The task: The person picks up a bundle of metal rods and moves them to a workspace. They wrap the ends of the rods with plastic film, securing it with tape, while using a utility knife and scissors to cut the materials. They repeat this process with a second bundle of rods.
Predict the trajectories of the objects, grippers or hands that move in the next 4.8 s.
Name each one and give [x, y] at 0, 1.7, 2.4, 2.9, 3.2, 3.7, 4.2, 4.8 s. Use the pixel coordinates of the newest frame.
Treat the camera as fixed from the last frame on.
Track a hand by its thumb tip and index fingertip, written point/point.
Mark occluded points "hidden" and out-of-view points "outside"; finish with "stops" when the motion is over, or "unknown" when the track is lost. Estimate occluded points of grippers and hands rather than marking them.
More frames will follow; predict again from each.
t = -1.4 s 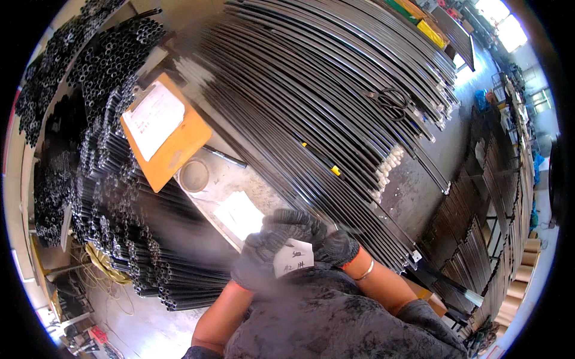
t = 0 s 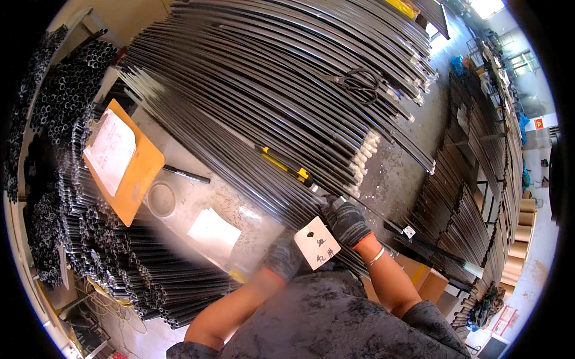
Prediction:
bundle of thin black rods with pale tips: [241, 173] [225, 161] [222, 165] [225, 162] [227, 166] [231, 166] [233, 164] [232, 170]
white paper tag with string: [317, 242] [292, 231] [288, 239] [290, 237] [289, 237] [285, 231] [287, 230] [289, 234]
single thin black rod: hidden [344, 196] [344, 196] [344, 196] [340, 188] [434, 110] [348, 235] [314, 208]
left hand: [298, 229]/[312, 225] [289, 202]/[289, 183] [283, 197]/[289, 186] [285, 197]/[287, 188] [287, 197]/[292, 191] [278, 185]/[284, 185] [279, 184]/[286, 180] [290, 188]/[292, 182]
right hand: [325, 210]/[326, 203] [294, 200]/[290, 190] [276, 209]/[278, 198] [323, 200]/[330, 178] [364, 209]/[373, 199] [440, 249]/[442, 241] [410, 315]/[410, 322] [352, 254]/[351, 238]

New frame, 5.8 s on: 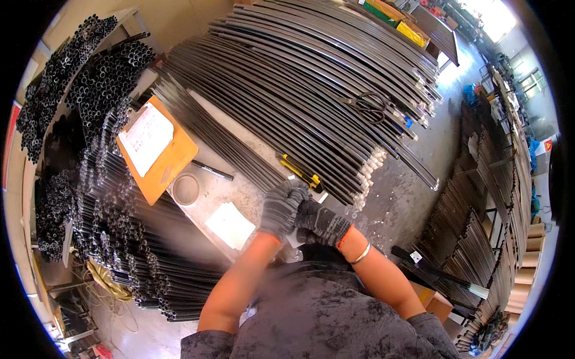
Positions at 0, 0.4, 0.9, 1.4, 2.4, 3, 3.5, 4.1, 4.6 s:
white paper tag with string: [293, 239] [291, 232] [296, 224] [297, 231] [292, 234] [295, 238] [294, 237] [295, 232] [294, 229]
left hand: [301, 191]/[306, 187] [286, 185]/[289, 182] [281, 189]/[280, 185] [323, 176]/[313, 157] [281, 206]/[279, 200] [291, 205]/[286, 203] [301, 207]/[297, 209] [291, 191]/[293, 195] [291, 192]/[295, 195]
right hand: [293, 220]/[288, 207] [295, 208]/[292, 207] [309, 194]/[306, 190] [308, 205]/[304, 195] [307, 207]/[309, 204] [290, 182]/[288, 185] [319, 247]/[333, 216] [352, 258]/[352, 233] [301, 201]/[305, 192]

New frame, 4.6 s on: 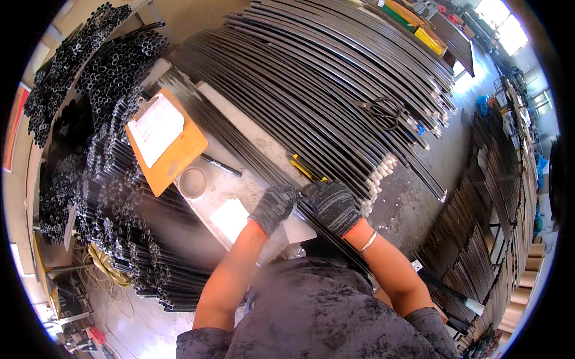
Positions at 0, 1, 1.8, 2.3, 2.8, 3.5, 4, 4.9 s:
left hand: [299, 193]/[303, 196] [285, 200]/[282, 192] [292, 191]/[295, 195] [294, 207]/[292, 202] [304, 206]/[306, 199] [302, 204]/[300, 207] [298, 207]/[295, 207] [301, 202]/[301, 194]
right hand: [309, 203]/[313, 193] [319, 194]/[319, 184] [322, 194]/[325, 189] [326, 196]/[324, 189] [307, 213]/[305, 207] [304, 196]/[293, 193] [301, 198]/[292, 194] [307, 205]/[304, 195]

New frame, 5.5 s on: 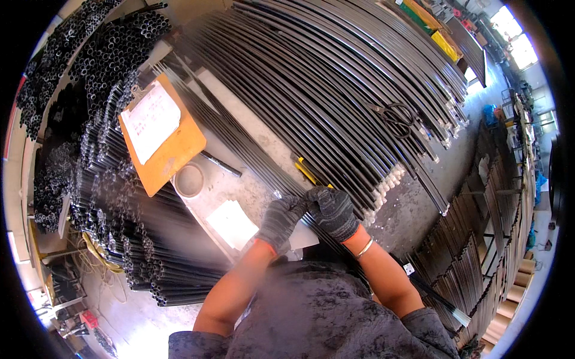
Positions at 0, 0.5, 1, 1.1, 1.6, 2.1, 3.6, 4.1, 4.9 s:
bundle of thin black rods with pale tips: [256, 163] [256, 162] [255, 163] [255, 162] [252, 163] [253, 163] [252, 157] [260, 146] [278, 194]
white paper tag with string: [303, 237] [305, 237] [303, 236] [304, 235] [306, 235] [307, 234] [300, 230] [308, 238] [316, 298]
left hand: [305, 207]/[305, 204] [304, 208]/[303, 202] [303, 206]/[305, 206] [303, 207]/[304, 206] [300, 204]/[300, 199] [304, 202]/[305, 198] [279, 186]/[284, 185] [293, 181]/[296, 170] [294, 212]/[314, 194]
right hand: [312, 202]/[311, 195] [310, 203]/[312, 197] [312, 212]/[311, 201] [313, 212]/[311, 202] [311, 208]/[315, 204] [312, 209]/[316, 204] [337, 251]/[346, 227] [342, 266]/[354, 237] [337, 314]/[354, 292]

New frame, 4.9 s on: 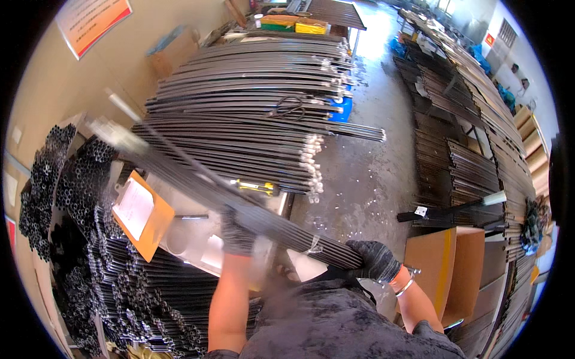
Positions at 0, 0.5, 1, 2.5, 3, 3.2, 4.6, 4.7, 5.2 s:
bundle of thin black rods with pale tips: [220, 201] [328, 209] [434, 182] [452, 207] [508, 142] [502, 137] [470, 166] [473, 167] [466, 178]
white paper tag with string: [306, 265] [349, 268] [410, 239] hidden [474, 166] [449, 165] [423, 184] [425, 185] [422, 193]
left hand: [230, 202]/[242, 187] [343, 204]/[334, 189] [466, 206]/[463, 187] [436, 221]/[432, 218] [406, 217]/[399, 210] [378, 237]/[377, 228] [412, 235]/[404, 228] [411, 234]/[402, 227] [423, 214]/[413, 213]
right hand: [350, 275]/[348, 247] [401, 275]/[409, 255] [419, 312]/[424, 304] [450, 212]/[453, 197] [517, 126]/[512, 130] [489, 144]/[486, 146] [462, 162]/[463, 164] [467, 165]/[468, 167] [469, 172]/[464, 176]

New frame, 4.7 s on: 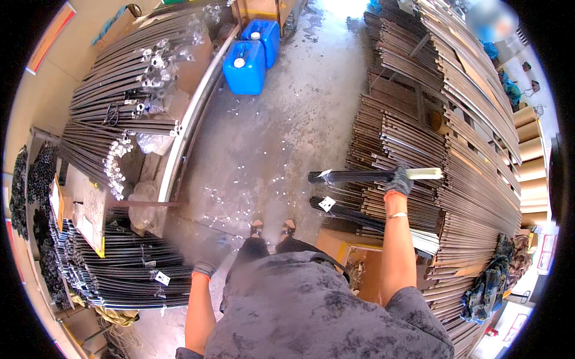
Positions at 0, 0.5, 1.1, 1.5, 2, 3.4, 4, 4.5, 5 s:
bundle of thin black rods with pale tips: [376, 176] [367, 187] [350, 185] [350, 185] hidden hidden hidden hidden hidden
white paper tag with string: [325, 174] [328, 182] [335, 180] [335, 180] hidden hidden hidden hidden hidden
bundle of thick dark rods with white wrapped ends: [85, 153] [85, 153] [85, 153] [85, 153] [85, 153] [81, 155] [81, 157] [78, 158] [72, 158]
left hand: [228, 247]/[221, 235] [237, 230]/[231, 223] [162, 217]/[158, 213] [108, 183]/[101, 177] [100, 187]/[95, 183] [94, 193]/[92, 192] [103, 197]/[101, 197] [99, 197]/[97, 196] [92, 195]/[92, 193]
right hand: [398, 160]/[400, 164] [403, 170]/[399, 173] [365, 200]/[366, 200] [225, 188]/[226, 181] [153, 131]/[157, 136] [146, 139]/[145, 139] [118, 156]/[123, 131] [122, 163]/[121, 139] [116, 170]/[120, 148]

